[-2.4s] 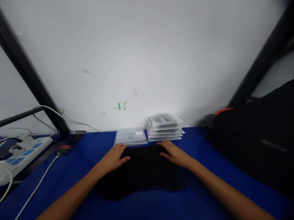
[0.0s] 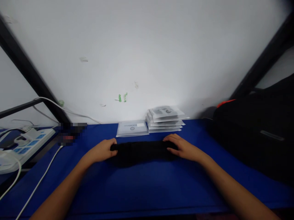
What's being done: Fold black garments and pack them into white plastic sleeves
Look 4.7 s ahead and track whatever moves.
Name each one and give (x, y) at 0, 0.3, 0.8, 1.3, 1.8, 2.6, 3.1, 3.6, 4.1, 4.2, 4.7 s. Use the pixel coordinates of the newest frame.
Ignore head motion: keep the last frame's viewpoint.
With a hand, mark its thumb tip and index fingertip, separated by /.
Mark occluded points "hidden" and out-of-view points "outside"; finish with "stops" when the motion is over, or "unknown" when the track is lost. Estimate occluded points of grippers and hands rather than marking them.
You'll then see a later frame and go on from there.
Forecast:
black garment: (143, 152) (136, 146) (145, 151) (144, 152) (139, 154) (151, 162) (152, 168) (150, 170) hidden hidden hidden
white plastic sleeve: (132, 128) (132, 128) (132, 128) (132, 128) (132, 128) (134, 128) (138, 138) (141, 146) (146, 153) (147, 155) (152, 156)
left hand: (116, 151)/(115, 149) (112, 132)/(105, 127) (136, 152)/(139, 145) (129, 146)/(125, 144) (135, 168)/(138, 157) (130, 136)/(132, 135) (133, 153)/(141, 147) (134, 169)/(152, 151) (150, 183)/(168, 162) (146, 180)/(162, 161) (149, 168)/(153, 169)
right hand: (169, 149)/(163, 143) (162, 158)/(154, 149) (160, 161)/(152, 152) (161, 164)/(153, 153) (161, 166)/(153, 149) (162, 166)/(152, 163) (160, 167)/(146, 162) (156, 176)/(143, 157) (153, 168)/(151, 169) (154, 169)/(153, 167) (158, 175)/(155, 165)

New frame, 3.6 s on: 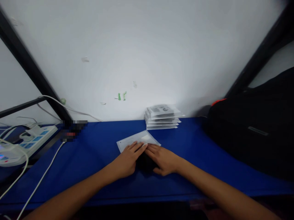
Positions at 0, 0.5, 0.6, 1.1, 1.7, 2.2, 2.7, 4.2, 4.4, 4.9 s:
white plastic sleeve: (138, 141) (143, 147) (143, 148) (147, 147) (146, 139) (144, 143) (159, 108) (163, 107) stops
left hand: (132, 162)/(148, 145) (146, 173)/(162, 154) (143, 171)/(157, 153) (144, 158)/(149, 160) (139, 146)/(141, 149) (135, 145)/(137, 138) (137, 137)/(136, 132) (138, 140)/(137, 132) stops
right hand: (152, 168)/(140, 151) (150, 161)/(147, 162) (151, 162)/(150, 161) (153, 164)/(150, 156) (161, 138)/(158, 138) (159, 146)/(149, 140) (170, 116)/(163, 107) (141, 144)/(139, 135) stops

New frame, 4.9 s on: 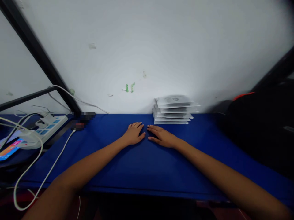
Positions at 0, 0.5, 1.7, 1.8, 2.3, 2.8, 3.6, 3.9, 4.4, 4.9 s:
white plastic sleeve: (175, 100) (175, 100) (175, 100) (175, 100) (170, 101) (138, 138) (140, 125) (138, 126) (143, 126) (143, 125)
left hand: (145, 133)/(144, 126) (145, 133)/(144, 126) (149, 137)/(145, 125) (149, 137)/(145, 125) (149, 138)/(145, 126) (131, 115)/(133, 116) (138, 131)/(144, 129) (148, 138)/(149, 136) (127, 118)/(128, 117) (134, 125)/(133, 125)
right hand: (148, 139)/(146, 130) (149, 139)/(146, 129) (157, 129)/(151, 123) (168, 119)/(162, 110) (176, 105)/(171, 99) (144, 142)/(138, 138) (155, 134)/(153, 133) (155, 136)/(151, 137) (158, 132)/(158, 135) (157, 130)/(154, 130)

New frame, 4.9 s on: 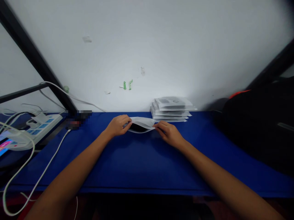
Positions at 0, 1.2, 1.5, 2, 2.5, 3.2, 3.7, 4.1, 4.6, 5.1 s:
black garment: (139, 128) (142, 146) (141, 138) (142, 137) (148, 138) (141, 137) (145, 138) (144, 137) (142, 138) (142, 136)
white plastic sleeve: (142, 123) (133, 122) (135, 116) stops
left hand: (132, 124)/(131, 124) (133, 129)/(133, 127) (137, 127)/(135, 120) (146, 142)/(148, 127) (141, 134)/(139, 133) (128, 122)/(124, 127) (135, 140)/(138, 135) (130, 125)/(128, 124) (122, 139)/(131, 129) (119, 127)/(123, 123)
right hand: (156, 128)/(153, 128) (153, 150)/(142, 146) (156, 141)/(143, 134) (153, 141)/(148, 142) (158, 130)/(161, 135) (161, 130)/(167, 134) (158, 141)/(155, 133) (167, 125)/(165, 122) (158, 139)/(158, 133) (158, 137)/(161, 134)

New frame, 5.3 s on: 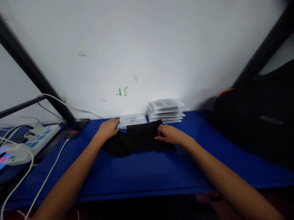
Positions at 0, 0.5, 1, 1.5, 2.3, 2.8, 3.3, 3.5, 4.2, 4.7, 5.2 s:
black garment: (139, 139) (141, 140) (141, 147) (143, 156) stops
white plastic sleeve: (167, 105) (167, 105) (167, 105) (163, 104) (142, 125) (141, 132) (141, 129) (139, 129) (130, 132) (140, 130) (143, 130)
left hand: (121, 129)/(120, 126) (127, 142)/(125, 136) (127, 175)/(132, 166) (147, 157)/(150, 146) (149, 159)/(149, 137) (137, 138)/(136, 131) (128, 129)/(129, 130) (125, 126)/(126, 127) (145, 144)/(144, 143) (129, 129)/(130, 132) (133, 133)/(131, 132)
right hand: (156, 139)/(160, 137) (163, 137)/(160, 137) (173, 148)/(170, 145) (174, 112)/(168, 105) (151, 128)/(146, 123) (151, 136)/(146, 131) (152, 133)/(152, 130) (155, 130)/(154, 131) (147, 143)/(144, 144) (156, 133)/(153, 134) (160, 126)/(158, 126)

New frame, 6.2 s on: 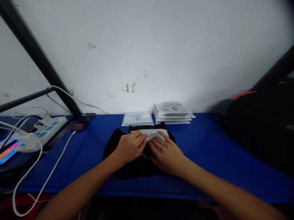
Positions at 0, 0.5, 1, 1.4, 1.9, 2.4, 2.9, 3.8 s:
white plastic sleeve: (150, 134) (149, 133) (145, 116) (142, 117) (139, 117) stops
black garment: (147, 149) (149, 147) (154, 155) (156, 148) (155, 146) (151, 139) (151, 138) (146, 138)
left hand: (146, 139)/(147, 137) (142, 144)/(153, 135) (130, 121)/(140, 116) (133, 124)/(140, 120) (133, 124)/(132, 120) (153, 150)/(154, 126) (139, 147)/(142, 129) (123, 136)/(127, 131)
right hand: (151, 153)/(146, 143) (154, 144)/(150, 142) (161, 170)/(152, 154) (159, 150)/(147, 149) (161, 146)/(147, 144) (156, 143)/(151, 130) (172, 134)/(163, 131) (175, 129)/(166, 127)

